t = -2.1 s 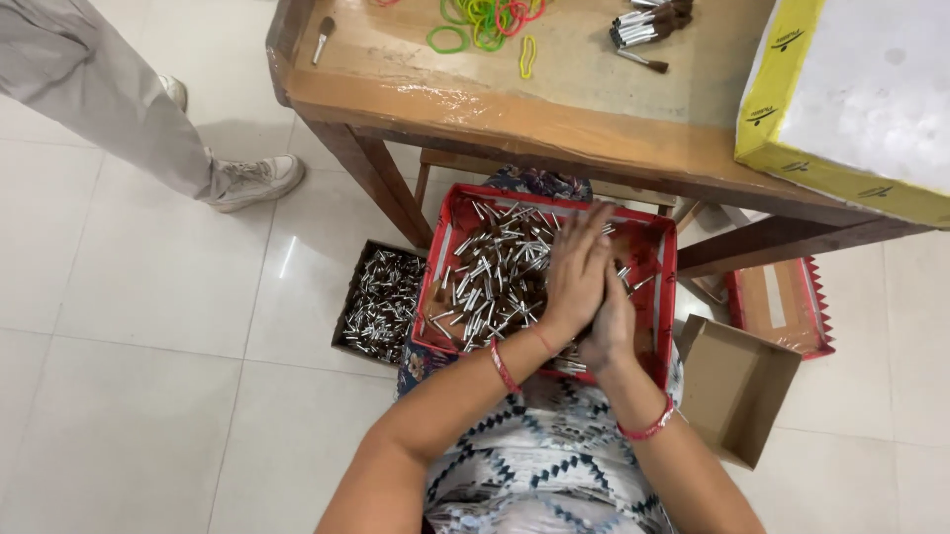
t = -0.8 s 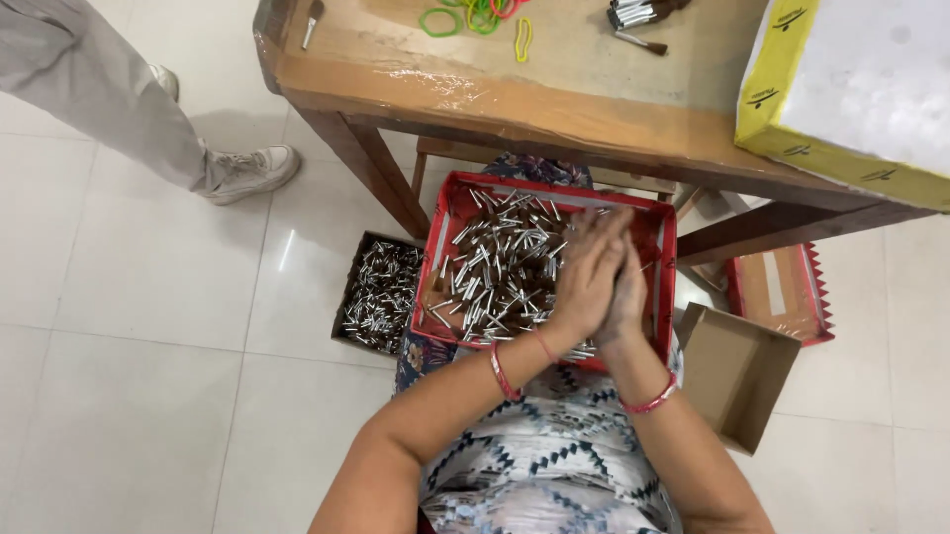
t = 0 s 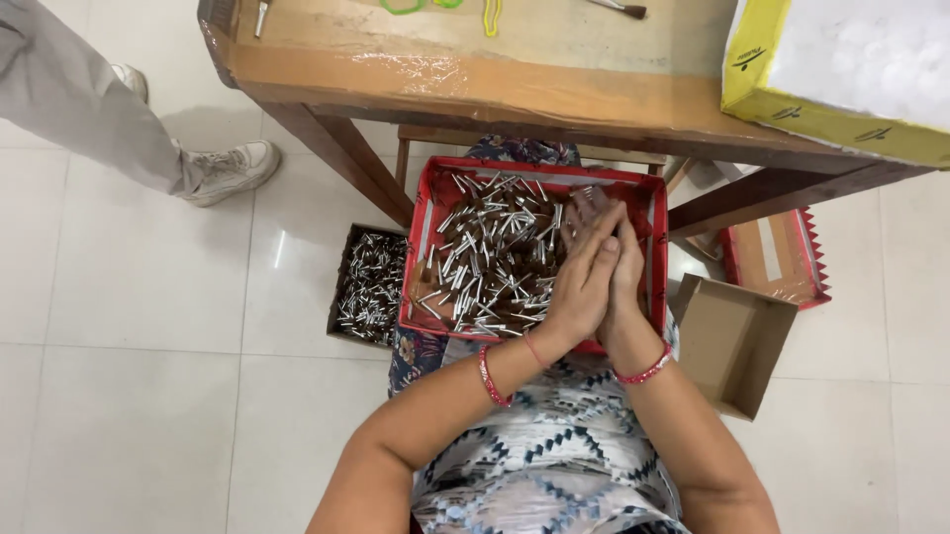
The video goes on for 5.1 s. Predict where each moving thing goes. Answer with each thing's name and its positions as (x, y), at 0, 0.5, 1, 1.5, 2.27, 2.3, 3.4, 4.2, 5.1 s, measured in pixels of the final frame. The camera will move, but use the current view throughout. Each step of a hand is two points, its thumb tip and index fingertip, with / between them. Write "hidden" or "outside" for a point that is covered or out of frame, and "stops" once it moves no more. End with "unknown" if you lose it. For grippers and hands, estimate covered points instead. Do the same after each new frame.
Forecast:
left hand: (605, 230)/(612, 192) (601, 232)/(606, 195) (600, 234)/(606, 198) (597, 236)/(602, 203) (595, 230)/(601, 197) (597, 233)/(604, 200) (584, 218)/(585, 185) (589, 219)/(591, 186) (601, 232)/(608, 197)
right hand: (615, 217)/(591, 198) (605, 222)/(588, 197) (592, 224)/(562, 217) (607, 227)/(590, 202) (599, 229)/(572, 210) (600, 228)/(572, 208) (600, 235)/(572, 212) (600, 233)/(578, 215) (609, 219)/(585, 200)

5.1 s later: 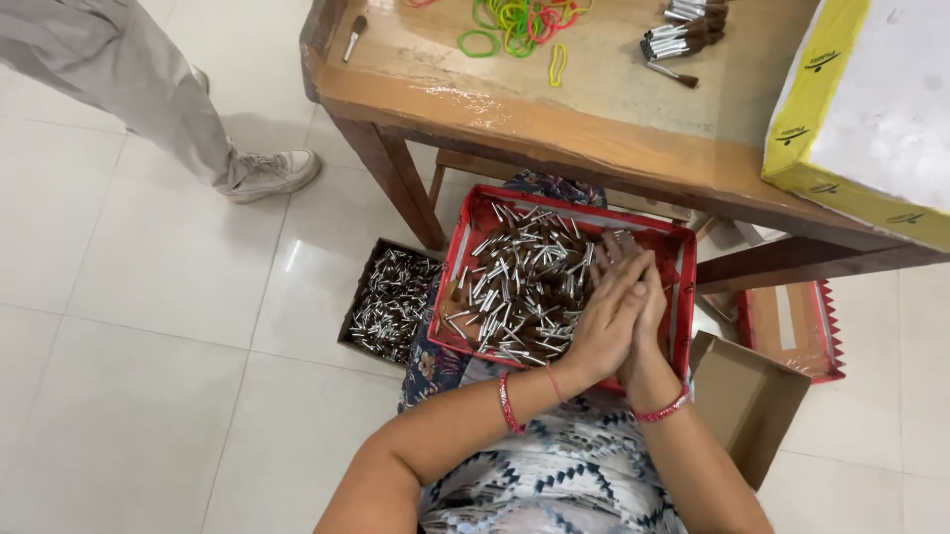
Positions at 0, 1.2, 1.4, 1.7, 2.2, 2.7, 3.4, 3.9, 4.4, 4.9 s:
left hand: (630, 273)/(639, 241) (631, 262)/(639, 230) (624, 253)/(632, 222) (626, 261)/(637, 229) (621, 261)/(629, 224) (610, 251)/(623, 220) (583, 292)/(634, 245) (582, 292)/(636, 243) (618, 289)/(639, 252) (628, 279)/(637, 244)
right hand: (636, 262)/(614, 241) (641, 270)/(622, 252) (636, 271)/(616, 253) (632, 271)/(607, 248) (627, 273)/(603, 258) (619, 277)/(601, 258) (653, 305)/(608, 268) (658, 301)/(609, 264) (630, 271)/(609, 235) (627, 274)/(614, 247)

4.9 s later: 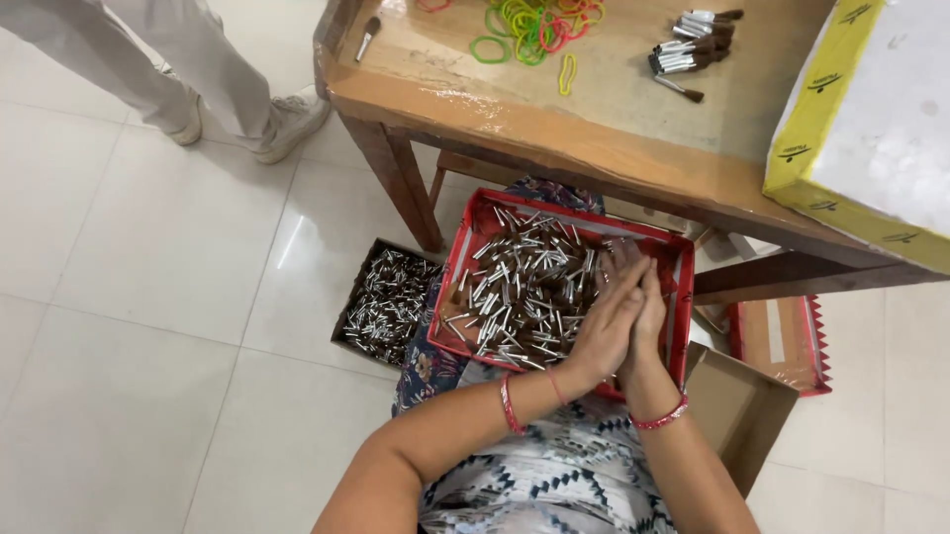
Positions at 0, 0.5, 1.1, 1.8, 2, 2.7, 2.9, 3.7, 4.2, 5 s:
bundle of brush heads with silver ferrules: hidden hidden hidden hidden hidden (593, 347) (586, 329) (587, 332) (591, 339) (594, 310)
left hand: (627, 282)/(636, 249) (639, 284)/(654, 255) (624, 260)/(632, 232) (624, 274)/(631, 241) (629, 279)/(636, 241) (623, 268)/(624, 235) (615, 260)/(621, 226) (613, 259)/(618, 228) (605, 255)/(612, 224) (570, 291)/(611, 234)
right hand: (624, 278)/(612, 251) (642, 275)/(626, 244) (630, 280)/(612, 257) (628, 277)/(604, 250) (633, 270)/(610, 249) (621, 273)/(601, 253) (619, 274)/(598, 254) (620, 273)/(600, 252) (616, 280)/(599, 257) (637, 301)/(599, 270)

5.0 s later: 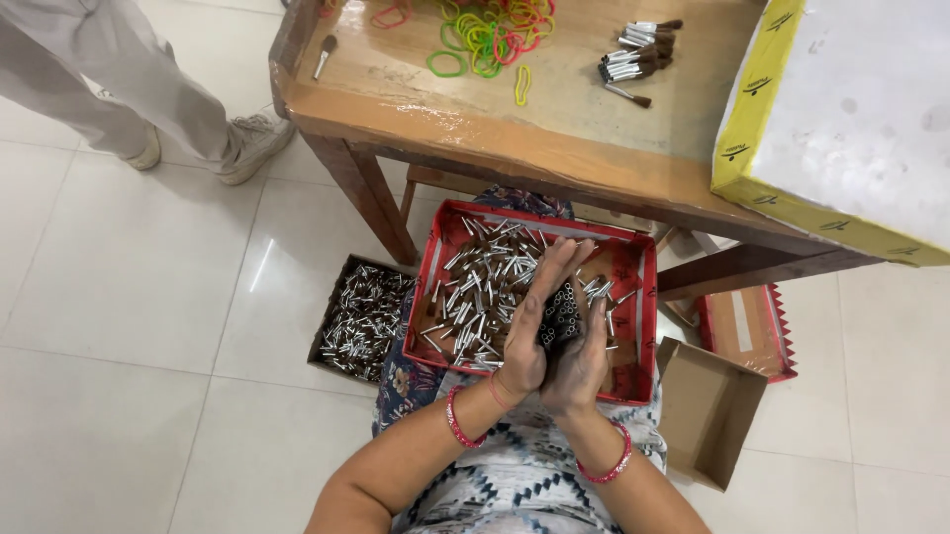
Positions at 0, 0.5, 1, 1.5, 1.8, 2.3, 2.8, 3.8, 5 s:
bundle of brush heads with silver ferrules: (561, 316) (569, 240) (578, 155) (643, 51) (620, 107) (608, 104) (603, 102) (606, 107) (593, 106)
left hand: (533, 298)/(570, 242) (576, 291)/(592, 249) (602, 142)/(616, 124) (660, 68)/(655, 29) (628, 95)/(629, 69) (584, 53)/(589, 35) (598, 71)/(608, 57) (601, 30)/(608, 23) (484, 99)/(525, 105)
right hand: (602, 304)/(567, 276) (591, 283)/(568, 254) (559, 405)/(552, 381) (568, 367)/(558, 345) (659, 144)/(646, 128) (654, 53)/(612, 56) (606, 121)/(616, 78) (652, 55)/(630, 54) (590, 129)/(606, 92)

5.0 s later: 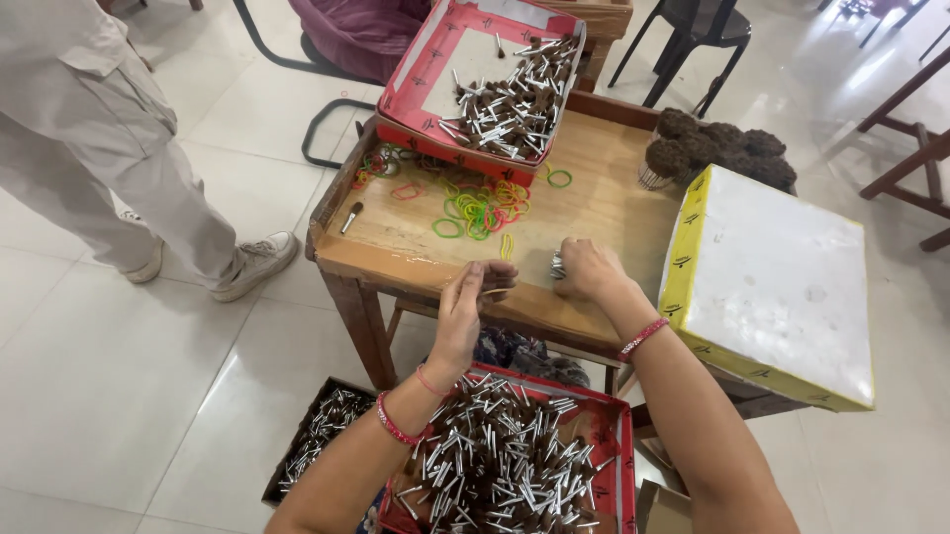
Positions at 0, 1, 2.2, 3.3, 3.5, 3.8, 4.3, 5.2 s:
bundle of brush heads with silver ferrules: (563, 266) (531, 461) (540, 434) hidden hidden hidden hidden hidden
left hand: (474, 264)/(507, 269) (539, 495)/(573, 440) (539, 394)/(549, 376) (567, 404)/(578, 376) (557, 395)/(562, 368) (568, 406)/(577, 380) (572, 408)/(576, 379) (580, 413)/(586, 382)
right hand: (561, 284)/(573, 256) (526, 434)/(518, 420) (557, 408)/(534, 391) (574, 406)/(552, 379) (570, 410)/(551, 386) (574, 411)/(556, 384) (579, 414)/(555, 388) (587, 413)/(570, 387)

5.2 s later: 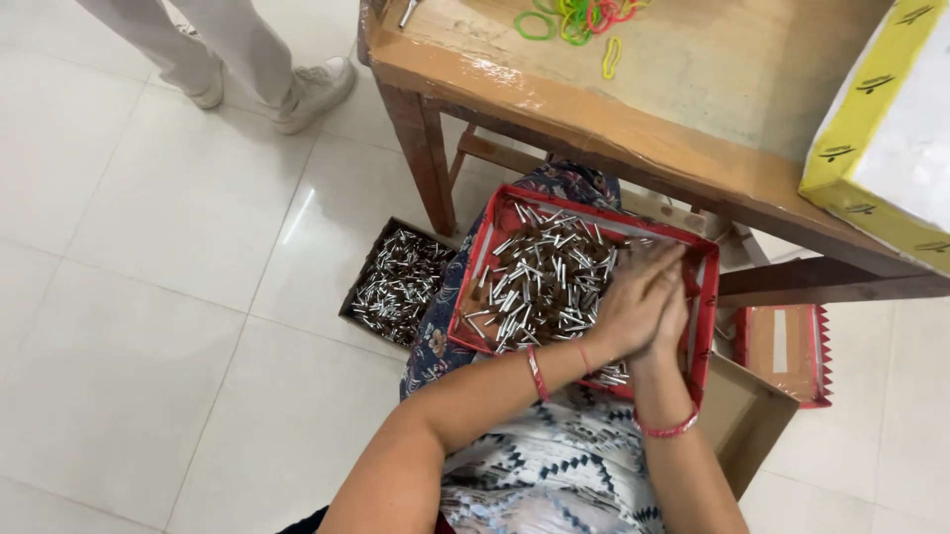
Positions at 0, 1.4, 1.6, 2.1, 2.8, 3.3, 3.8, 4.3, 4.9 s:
bundle of brush heads with silver ferrules: hidden hidden hidden (654, 298) (643, 302) (635, 310) (630, 312) (620, 305) (612, 314)
left hand: (670, 273)/(682, 242) (695, 293)/(701, 271) (707, 287)/(704, 266) (635, 273)/(641, 246) (642, 264)/(651, 242) (554, 266)/(569, 260) (518, 304)/(542, 295) (562, 298)/(576, 286) (577, 302)/(588, 284)
right hand: (675, 274)/(658, 247) (699, 287)/(664, 242) (694, 289)/(668, 249) (677, 285)/(660, 256) (675, 287)/(640, 263) (670, 290)/(645, 277) (664, 286)/(634, 283) (609, 289)/(605, 288) (589, 307)/(587, 299)

